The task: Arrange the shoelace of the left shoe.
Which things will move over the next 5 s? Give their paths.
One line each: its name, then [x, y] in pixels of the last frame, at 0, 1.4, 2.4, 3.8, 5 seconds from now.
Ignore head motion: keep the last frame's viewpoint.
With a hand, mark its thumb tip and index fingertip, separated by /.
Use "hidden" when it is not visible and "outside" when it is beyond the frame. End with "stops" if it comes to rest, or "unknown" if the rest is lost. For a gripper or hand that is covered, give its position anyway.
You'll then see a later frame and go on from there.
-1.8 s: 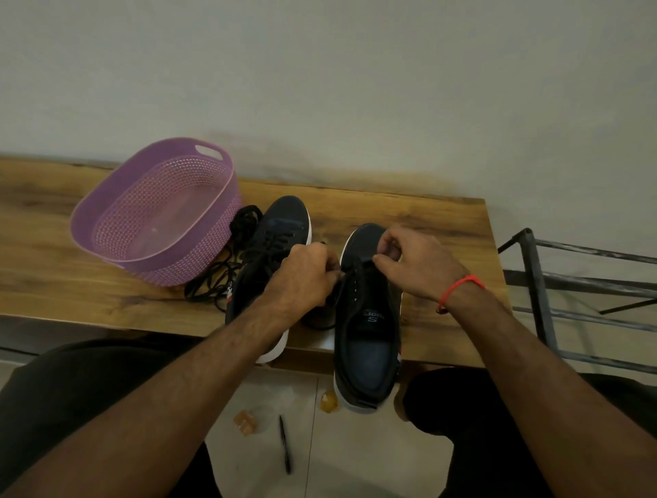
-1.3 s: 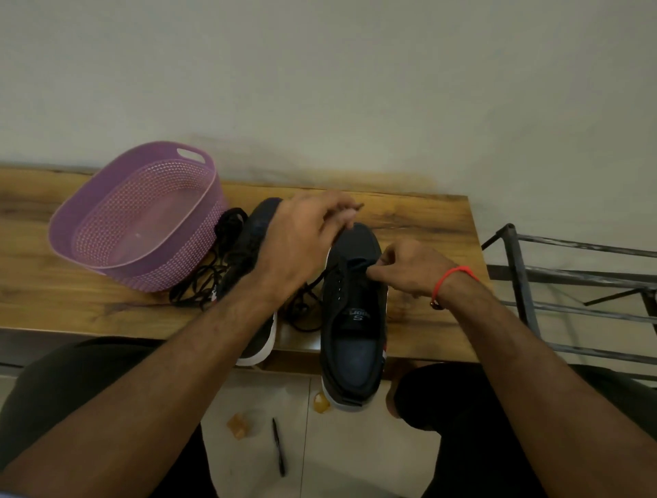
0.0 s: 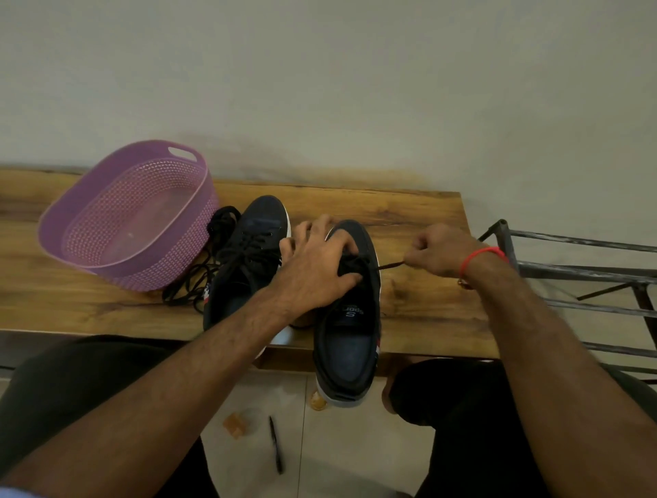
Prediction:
black shoelace: [378, 268] [379, 284] [379, 281] [353, 268] [350, 266]
left hand: [361, 276]/[356, 245] [358, 287]/[316, 219] [348, 286]/[319, 235] [334, 267]/[326, 267] [332, 267]/[322, 270]
right hand: [403, 259]/[415, 262] [370, 272]/[371, 270] [369, 271]/[369, 267] [359, 269]/[364, 272] [357, 266]/[368, 278]

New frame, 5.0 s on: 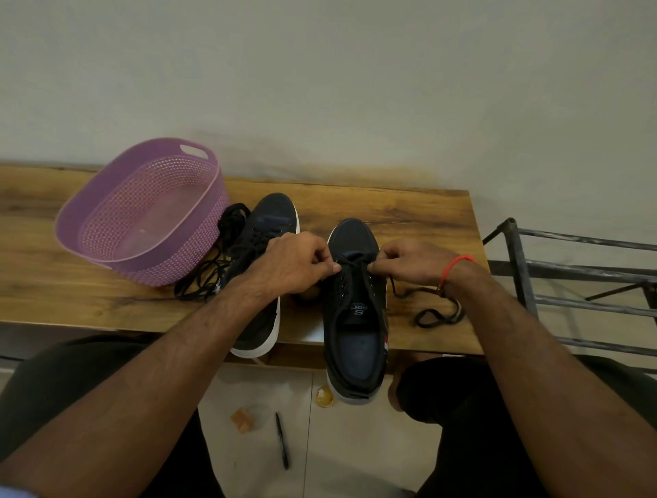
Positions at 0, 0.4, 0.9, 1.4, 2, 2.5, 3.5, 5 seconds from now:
black shoelace: [359, 263] [357, 258] [397, 226] hidden hidden hidden [571, 165] [341, 268]
left hand: [341, 264]/[331, 266] [348, 242]/[346, 262] [300, 85]/[339, 148] unknown
right hand: [366, 263]/[376, 274] [358, 255]/[365, 271] [439, 60]/[405, 128] unknown

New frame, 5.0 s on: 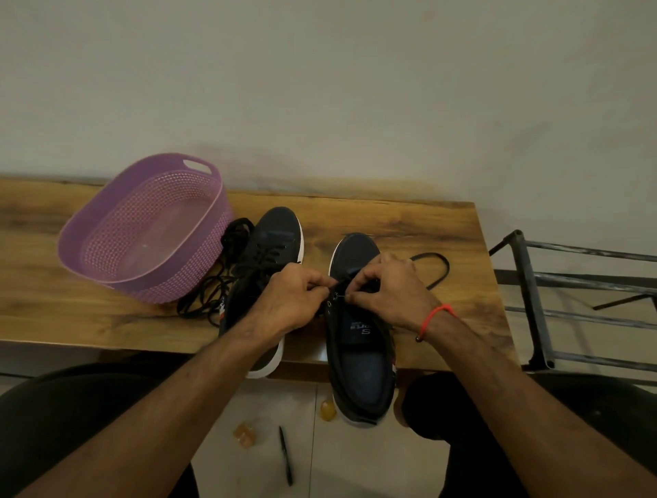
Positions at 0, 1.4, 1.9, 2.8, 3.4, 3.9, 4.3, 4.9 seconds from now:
black shoelace: [347, 287] [317, 266] [334, 266] [332, 264] [322, 299] [331, 291] [338, 290] [373, 283]
left hand: [326, 285]/[343, 281] [300, 251]/[314, 251] [316, 214]/[330, 208] [333, 257]/[338, 257] [301, 349]/[319, 318] [304, 302]/[310, 292] [313, 285]/[313, 281] [367, 289]/[364, 283]
right hand: [340, 297]/[349, 295] [332, 272]/[337, 268] [330, 296]/[332, 279] [330, 299]/[337, 277] [340, 297]/[337, 287] [348, 286]/[341, 284] [364, 288]/[389, 292] [382, 285]/[383, 295]

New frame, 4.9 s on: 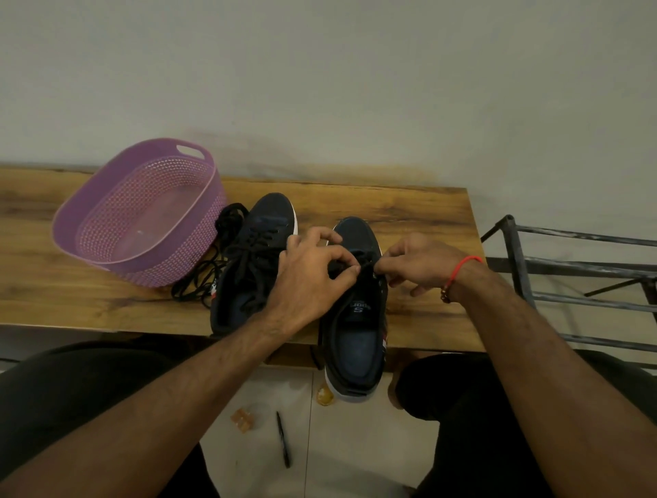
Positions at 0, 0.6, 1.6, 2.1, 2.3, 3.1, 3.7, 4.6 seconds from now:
black shoelace: [364, 263] [372, 269] [388, 270] [390, 278] [387, 280] [393, 283] [396, 286] [359, 265]
left hand: [358, 268]/[356, 264] [367, 271]/[363, 266] [352, 251]/[354, 246] [322, 249]/[332, 239] [321, 245]/[331, 236] [324, 250]/[329, 241] [327, 252]/[332, 247] [336, 276]/[333, 276]
right hand: [373, 265]/[374, 275] [375, 266]/[376, 274] [423, 257]/[423, 258] [417, 281]/[422, 280] [403, 278]/[397, 268] [423, 295]/[431, 295] [415, 291]/[420, 291] [374, 276]/[376, 279]

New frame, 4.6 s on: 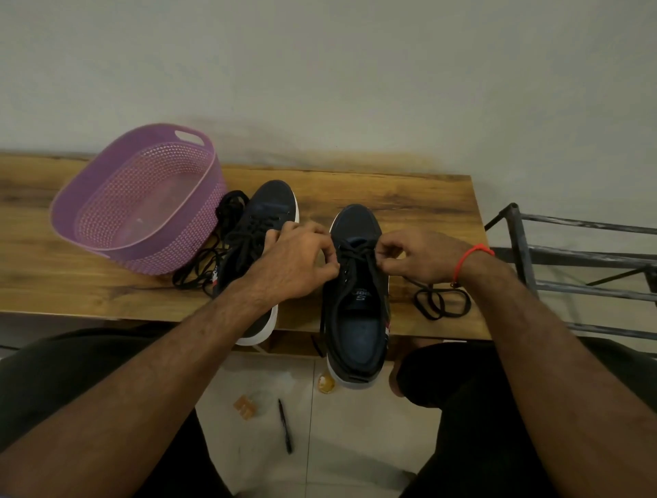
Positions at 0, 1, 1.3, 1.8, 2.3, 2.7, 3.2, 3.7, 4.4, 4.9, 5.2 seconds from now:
black shoelace: [361, 253] [364, 254] [376, 254] [415, 202] outside outside outside outside [381, 261] [362, 249] [351, 255]
left hand: [338, 263]/[335, 264] [340, 259]/[346, 256] [335, 248]/[356, 258] [337, 49]/[386, 70] unknown
right hand: [376, 263]/[378, 267] [376, 260]/[368, 262] [376, 233]/[374, 254] outside/[447, 26] unknown

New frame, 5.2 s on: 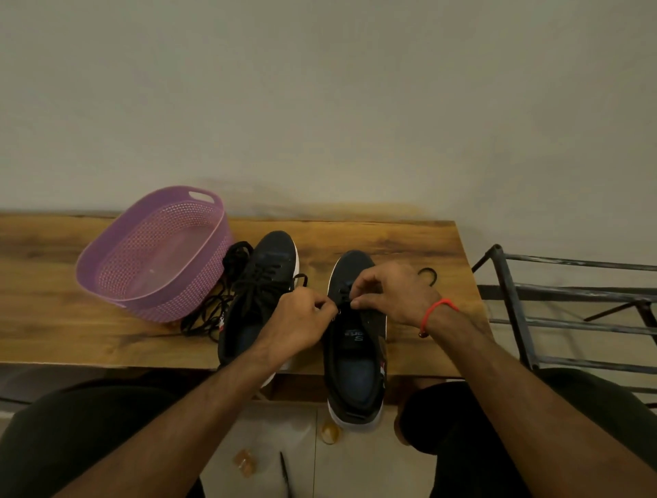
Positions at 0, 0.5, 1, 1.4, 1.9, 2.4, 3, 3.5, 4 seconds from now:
black shoelace: [347, 298] [342, 305] [342, 306] [342, 307] [340, 308] [342, 305] [319, 279] [324, 282] [323, 265]
left hand: [332, 300]/[337, 316] [330, 299]/[339, 312] [334, 298]/[340, 311] [333, 298]/[340, 315] [331, 299]/[339, 314] [334, 303]/[340, 312] [277, 223]/[277, 218] [338, 288]/[339, 292] [303, 225]/[314, 219]
right hand: [352, 303]/[351, 298] [344, 315]/[349, 302] [346, 314]/[349, 296] [345, 313]/[345, 297] [344, 309]/[343, 307] [343, 310]/[347, 295] [332, 304]/[333, 298] [335, 269]/[329, 260] [333, 303]/[335, 301]

